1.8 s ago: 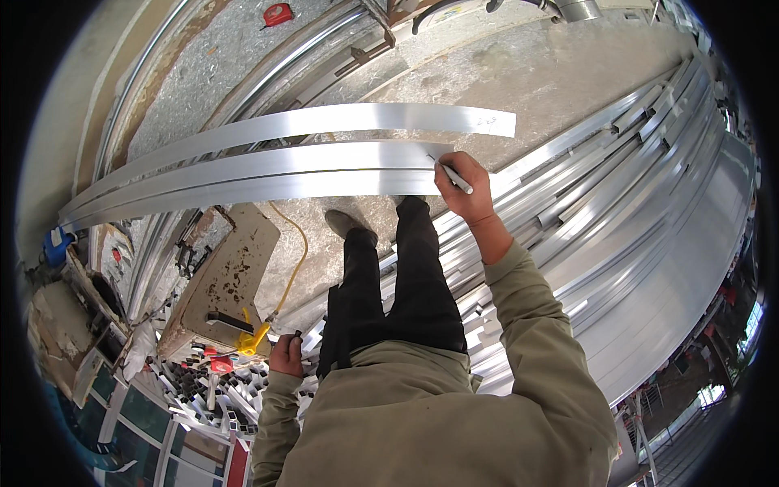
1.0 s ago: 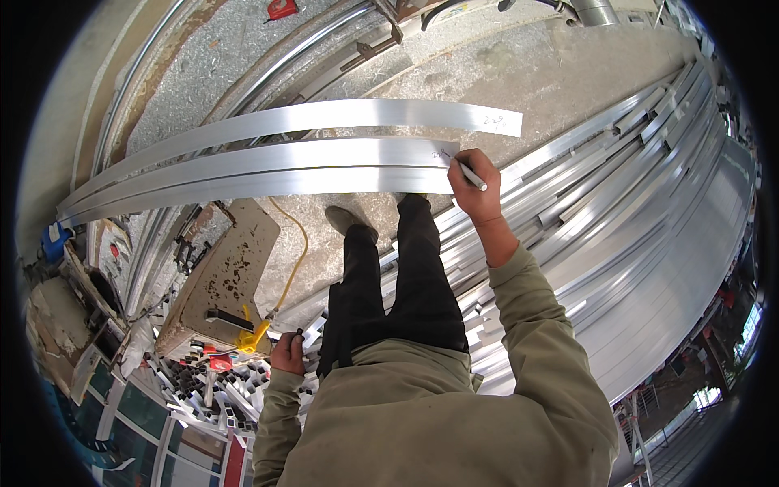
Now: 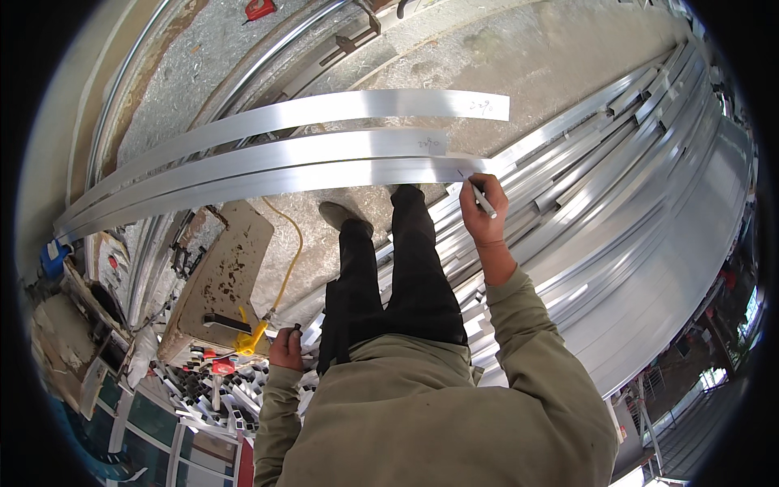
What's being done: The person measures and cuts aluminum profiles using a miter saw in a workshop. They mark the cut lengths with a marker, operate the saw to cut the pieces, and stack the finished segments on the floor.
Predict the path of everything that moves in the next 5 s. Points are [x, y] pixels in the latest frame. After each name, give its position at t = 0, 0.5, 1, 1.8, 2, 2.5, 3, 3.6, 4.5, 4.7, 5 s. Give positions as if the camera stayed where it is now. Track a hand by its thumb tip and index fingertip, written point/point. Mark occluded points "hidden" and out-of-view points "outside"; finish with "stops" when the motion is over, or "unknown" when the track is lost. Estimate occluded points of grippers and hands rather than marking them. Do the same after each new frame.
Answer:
white marker pen: [482, 200] [492, 197] [497, 197] [504, 194] [502, 196] [494, 199] [414, 266] [339, 301] [281, 340] [235, 350] [217, 341]
black marker cap: [296, 328] [296, 326] [295, 326] [295, 323] [295, 323] [295, 321] [327, 315] [314, 325] hidden hidden hidden
left hand: [295, 332]/[297, 333] [293, 331]/[297, 331] [294, 330]/[298, 331] [295, 328]/[296, 326] [295, 328]/[297, 326] [294, 326]/[296, 325] [330, 320]/[328, 314] [319, 332]/[311, 318] [300, 362]/[290, 351] [259, 366]/[250, 360] [229, 340]/[233, 337]
right hand: [466, 185]/[470, 183] [476, 180]/[481, 180] [480, 183]/[484, 183] [487, 177]/[491, 178] [484, 178]/[489, 178] [478, 182]/[483, 182] [389, 267]/[392, 263] [319, 308]/[326, 306] [274, 353]/[285, 347] [270, 356]/[264, 334] [333, 300]/[337, 275]

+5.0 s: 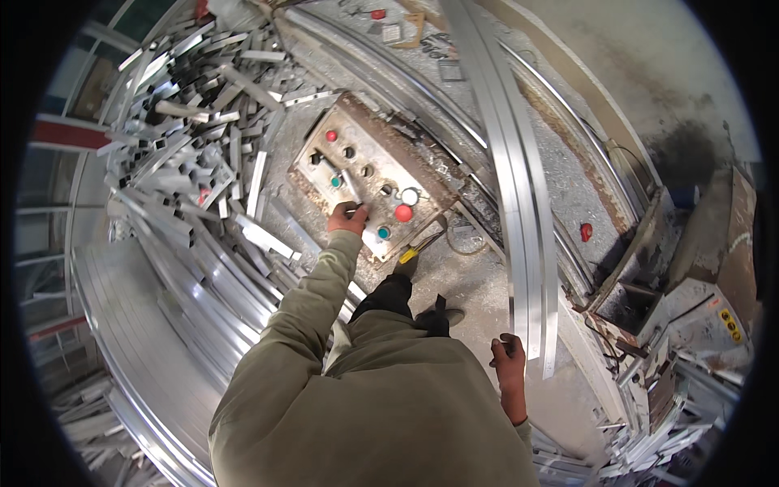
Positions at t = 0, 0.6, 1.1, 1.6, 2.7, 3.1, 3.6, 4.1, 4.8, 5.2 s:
left hand: [363, 206]/[356, 206] [441, 222]/[439, 207] [559, 401]/[562, 392] [579, 423]/[581, 418] [601, 409]/[600, 402] [621, 428]/[620, 424] [625, 440]/[625, 436] [629, 446]/[629, 442] [634, 464]/[634, 462] [631, 480]/[631, 479]
right hand: [492, 342]/[498, 337] [497, 383]/[502, 378] [513, 443]/[511, 441] [542, 464]/[537, 464] [593, 468]/[590, 466] [557, 482]/[554, 482] [571, 484]/[568, 483] outside outside outside

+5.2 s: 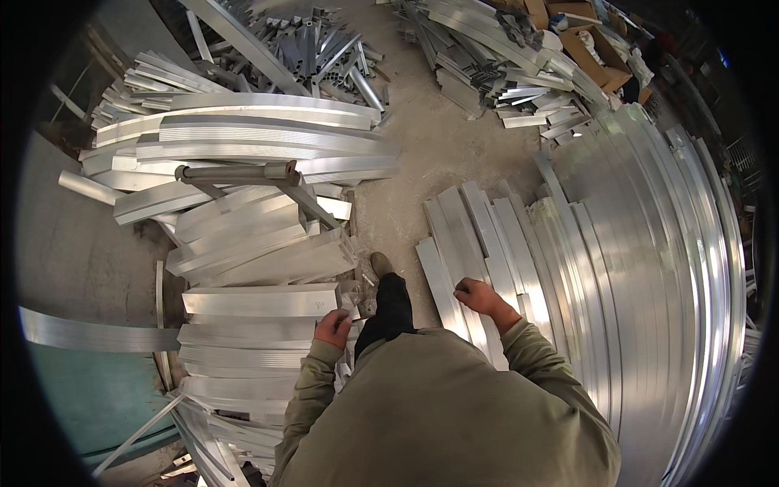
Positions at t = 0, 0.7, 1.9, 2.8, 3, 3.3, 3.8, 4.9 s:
long rectangular aluminum tube: hidden hidden hidden hidden hidden hidden [678, 225] [710, 140]
left hand: [349, 320]/[346, 313] [361, 122]/[360, 120] [483, 52]/[479, 55] [612, 95]/[610, 98] [630, 127]/[627, 131] [635, 160]/[628, 163] [636, 163]/[630, 169] [682, 110]/[682, 117]
right hand: [457, 293]/[460, 290] [481, 204]/[482, 214] [556, 61]/[558, 68] [635, 76]/[634, 81] [649, 88]/[648, 93] [656, 97]/[654, 102] [651, 93]/[648, 99] [683, 125]/[677, 133]

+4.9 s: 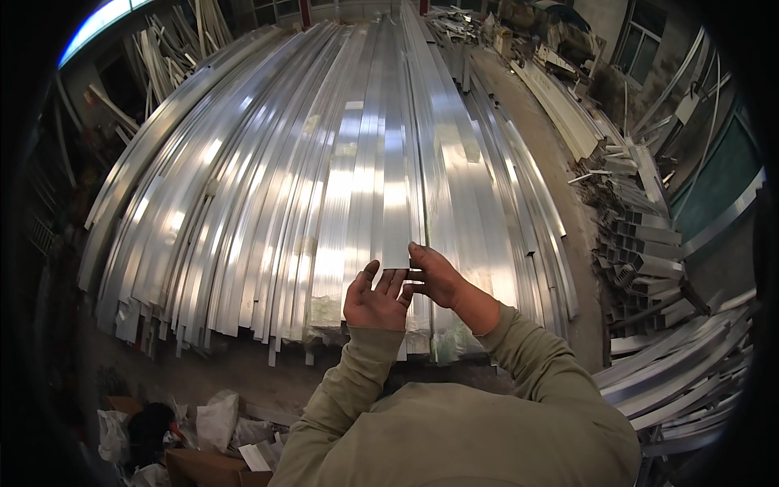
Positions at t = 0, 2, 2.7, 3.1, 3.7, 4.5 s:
long rectangular aluminum tube: [394, 152] [389, 149] [417, 171] [416, 187] [423, 182] [419, 205]
left hand: [360, 274]/[378, 264] [356, 322]/[363, 324] [353, 304]/[359, 302] [378, 262]/[387, 256] [423, 158]/[439, 167] [420, 275]/[446, 290]
right hand: [413, 243]/[402, 255] [406, 233]/[398, 243] [434, 299]/[422, 312] [437, 301]/[424, 309] [446, 433]/[466, 410] [421, 402]/[446, 377]

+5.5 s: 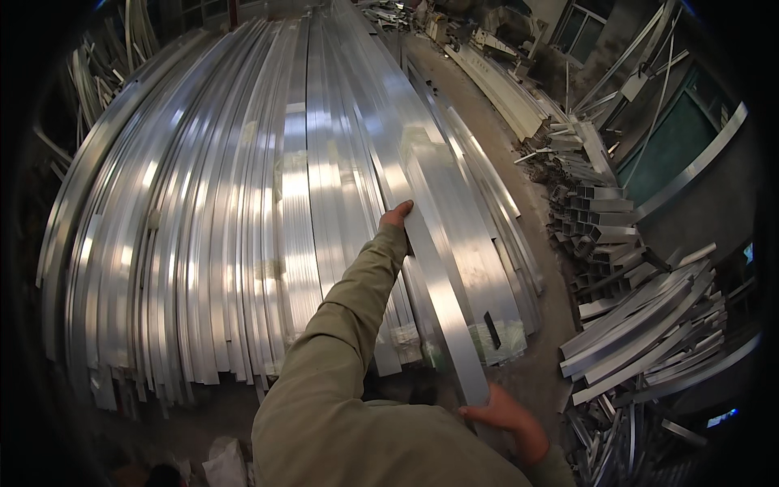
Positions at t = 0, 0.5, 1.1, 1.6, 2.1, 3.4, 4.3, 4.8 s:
long rectangular aluminum tube: [410, 219] [401, 233] [449, 404] [494, 424] [576, 381] [640, 265] [620, 203] [603, 149]
left hand: [410, 202]/[417, 211] [394, 224]/[414, 233] [414, 237]/[434, 243] [449, 240]/[470, 239] [589, 260]/[597, 257] [636, 247]/[635, 255] [637, 209]/[636, 214] [621, 153]/[617, 159]
right hand: [460, 413]/[463, 395] [446, 419]/[465, 401] outside outside outside [659, 407]/[661, 404] [659, 269]/[657, 267] [639, 204]/[638, 204]

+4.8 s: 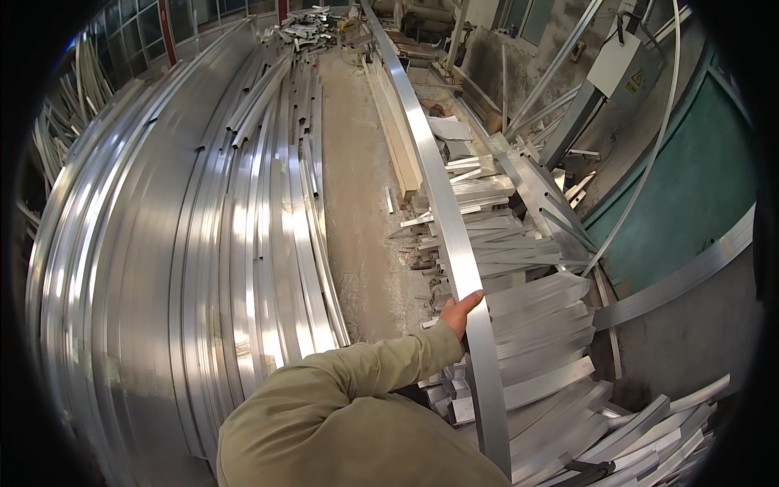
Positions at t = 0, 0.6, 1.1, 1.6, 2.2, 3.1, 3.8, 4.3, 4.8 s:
long rectangular aluminum tube: [458, 250] [454, 125] [420, 73] [418, 30] [444, 78] [391, 19] stops
left hand: [481, 292]/[476, 298] [473, 148]/[475, 160] [430, 81]/[431, 93] [420, 30]/[421, 37] [309, 133]/[302, 139] [337, 76]/[334, 80] [315, 91]/[313, 97] [319, 68]/[316, 73] [336, 69]/[333, 72]
right hand: [507, 435]/[517, 421] [503, 280]/[513, 275] [464, 182]/[476, 184] [450, 62]/[462, 64] [491, 151]/[500, 155] [389, 65]/[393, 69] [363, 46]/[362, 48] [346, 44]/[346, 46] [336, 78]/[336, 80]

